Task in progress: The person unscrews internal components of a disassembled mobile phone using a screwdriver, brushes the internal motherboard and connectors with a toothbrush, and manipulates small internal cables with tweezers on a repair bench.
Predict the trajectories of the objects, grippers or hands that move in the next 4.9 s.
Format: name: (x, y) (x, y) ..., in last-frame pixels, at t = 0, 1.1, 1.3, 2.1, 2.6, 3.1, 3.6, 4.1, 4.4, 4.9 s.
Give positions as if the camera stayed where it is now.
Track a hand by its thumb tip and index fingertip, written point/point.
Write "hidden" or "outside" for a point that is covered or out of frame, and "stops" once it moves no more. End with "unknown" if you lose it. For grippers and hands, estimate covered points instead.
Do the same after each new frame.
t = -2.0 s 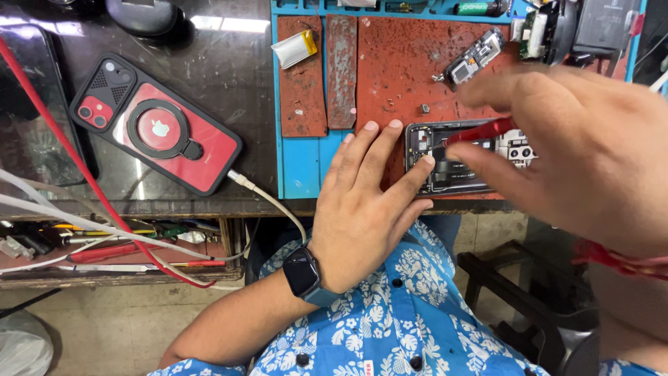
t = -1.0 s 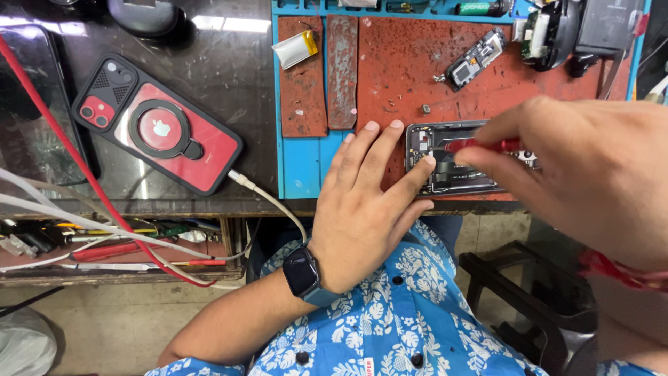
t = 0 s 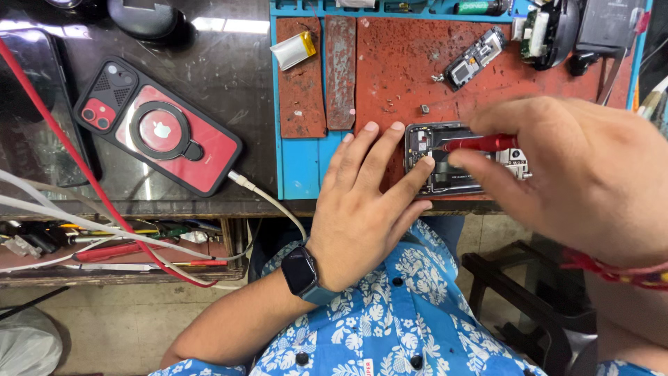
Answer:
red precision screwdriver: (480, 143) (545, 179) (576, 181) (587, 139) (599, 111) (579, 131) (622, 211) (566, 239) (622, 195) (667, 69)
left hand: (426, 207)/(431, 162) (416, 205)/(417, 170) (415, 207)/(419, 180) (432, 215)/(431, 157) (434, 205)/(427, 155) (431, 204)/(420, 157) (430, 204)/(414, 136) (424, 207)/(404, 96) (422, 209)/(414, 102) (429, 212)/(413, 109)
right hand: (465, 166)/(491, 129) (517, 195)/(584, 127) (552, 200)/(574, 171) (585, 177)/(579, 154) (578, 186)/(572, 161) (580, 193)/(571, 160) outside/(597, 206) (533, 233)/(556, 225) (597, 201)/(611, 195) (640, 102)/(652, 90)

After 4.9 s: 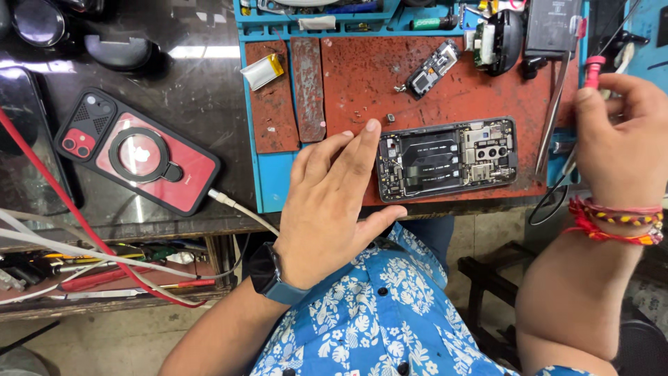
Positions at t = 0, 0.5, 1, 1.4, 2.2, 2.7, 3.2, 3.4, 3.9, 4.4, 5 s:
red precision screwdriver: (593, 73) (568, 90) stops
white toothbrush: (624, 61) (599, 104) (508, 177) (436, 235) (410, 223) (402, 219) (391, 194) (396, 207) (394, 198) (399, 207) (510, 135)
left hand: (399, 216)/(371, 121) (398, 212)/(367, 114) (397, 210)/(361, 109) (399, 214)/(362, 114) (391, 217)/(362, 116) (391, 213)/(357, 113) (385, 205)/(355, 109) (387, 211)/(354, 111) (388, 208)/(353, 112) (393, 215)/(354, 112) (401, 217)/(350, 114)
right hand: (591, 100)/(602, 88) (585, 143)/(603, 127) (655, 202)/(622, 194) (471, 281)/(456, 243) (421, 275)/(415, 230) (408, 276)/(398, 217) (403, 254)/(394, 197) (405, 268)/(395, 207) (408, 262)/(398, 204) (412, 266)/(398, 210) (497, 195)/(516, 133)

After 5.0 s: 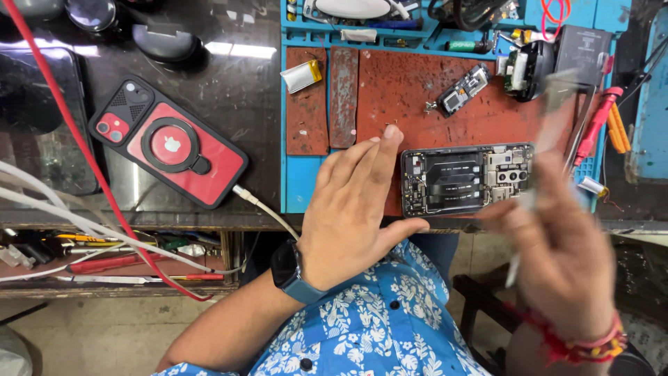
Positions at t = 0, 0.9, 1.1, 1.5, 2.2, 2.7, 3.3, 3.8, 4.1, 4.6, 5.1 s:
white toothbrush: (538, 162) (515, 185) (490, 180) (474, 173) (468, 164) (464, 162) (425, 226) (436, 236) (425, 229) (477, 256) (527, 290)
disassembled black phone: (468, 180) (450, 194) (450, 193) (449, 193) (448, 191) (446, 196) (450, 199) (453, 202) (450, 200) (452, 200) (455, 200)
left hand: (423, 231)/(388, 127) (420, 229)/(389, 126) (420, 230)/(392, 127) (419, 232)/(391, 129) (423, 228)/(387, 120) (417, 231)/(392, 125) (412, 229)/(398, 123) (411, 232)/(397, 123) (416, 231)/(396, 123) (417, 236)/(401, 128) (416, 231)/(409, 134)
right hand: (519, 218)/(543, 160) (532, 215)/(531, 178) (519, 214)/(503, 176) (508, 202)/(481, 166) (500, 191)/(478, 156) (504, 192)/(481, 157) (457, 274)/(438, 232) (465, 283)/(444, 240) (461, 276)/(437, 236) (512, 296)/(485, 249) (555, 329)/(538, 291)

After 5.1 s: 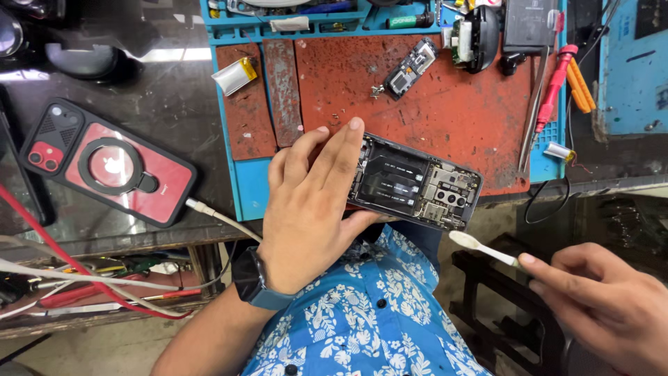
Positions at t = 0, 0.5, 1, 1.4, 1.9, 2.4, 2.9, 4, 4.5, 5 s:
white toothbrush: (509, 259) (500, 245) (475, 233) (468, 221) (486, 194) (506, 193) (543, 96) (599, 109) stops
disassembled black phone: (414, 182) (415, 182) (413, 181) (415, 183) (415, 184) (412, 186) (419, 187) (430, 184) (429, 186) (422, 185)
long metal tweezers: (533, 110) (533, 110) (533, 110) (533, 110) (533, 110) (533, 110) (533, 110) (533, 110) (519, 156) (506, 199)
left hand: (383, 218)/(354, 120) (388, 223)/(353, 121) (387, 224)/(352, 123) (388, 221)/(356, 126) (392, 226)/(357, 125) (388, 224)/(361, 129) (407, 240)/(424, 155) (428, 234)/(431, 139) stops
right hand: (541, 294)/(520, 259) (529, 277)/(506, 240) (511, 271)/(490, 233) (499, 256)/(481, 217) (518, 228)/(499, 193) (538, 222)/(518, 188) (549, 127)/(562, 105) (559, 121)/(570, 107) (537, 126)/(555, 96) (471, 181)/(492, 188)

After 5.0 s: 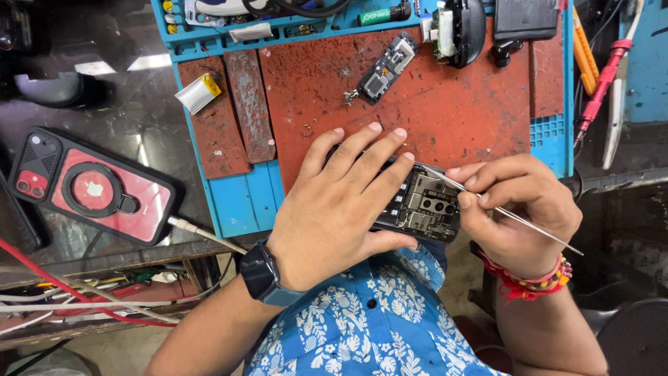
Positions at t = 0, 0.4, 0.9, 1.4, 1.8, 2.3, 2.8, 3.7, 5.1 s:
long metal tweezers: (499, 210) (495, 209) (495, 209) (500, 206) (503, 208) (506, 208) (507, 207) (510, 205) (521, 215)
left hand: (412, 246)/(408, 154) (409, 247)/(407, 154) (410, 248)/(408, 156) (411, 247)/(409, 168) (413, 248)/(412, 166) (393, 236)/(412, 167) (388, 230)/(412, 169) (390, 229)/(412, 169) (388, 223)/(414, 171)
right hand: (461, 190)/(484, 198) (455, 193)/(478, 200) (455, 190)/(476, 199) (458, 188)/(480, 198) (461, 188)/(484, 199) (474, 186)/(496, 194) (467, 186)/(484, 195) (469, 183)/(488, 192) (483, 193)/(504, 203)

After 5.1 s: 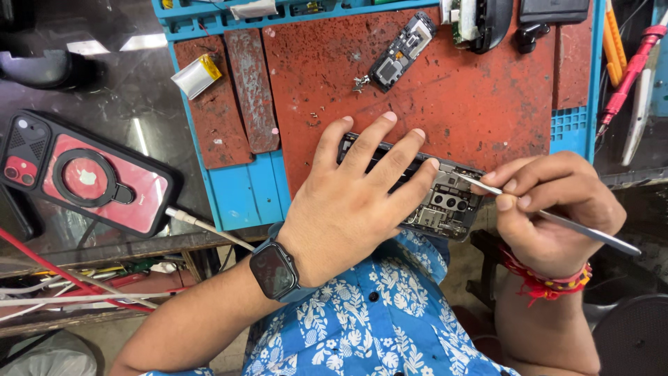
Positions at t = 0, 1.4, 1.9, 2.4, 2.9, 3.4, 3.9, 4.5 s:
long metal tweezers: (545, 214) (540, 225) (539, 226) (542, 225) (539, 226) (533, 230) (526, 230) (524, 234)
right hand: (502, 189)/(525, 200) (490, 192)/(520, 206) (490, 192)/(519, 206) (492, 194)/(524, 209) (482, 194)/(515, 209) (480, 195)/(512, 208) (477, 194)/(511, 212) (474, 198)/(506, 218)

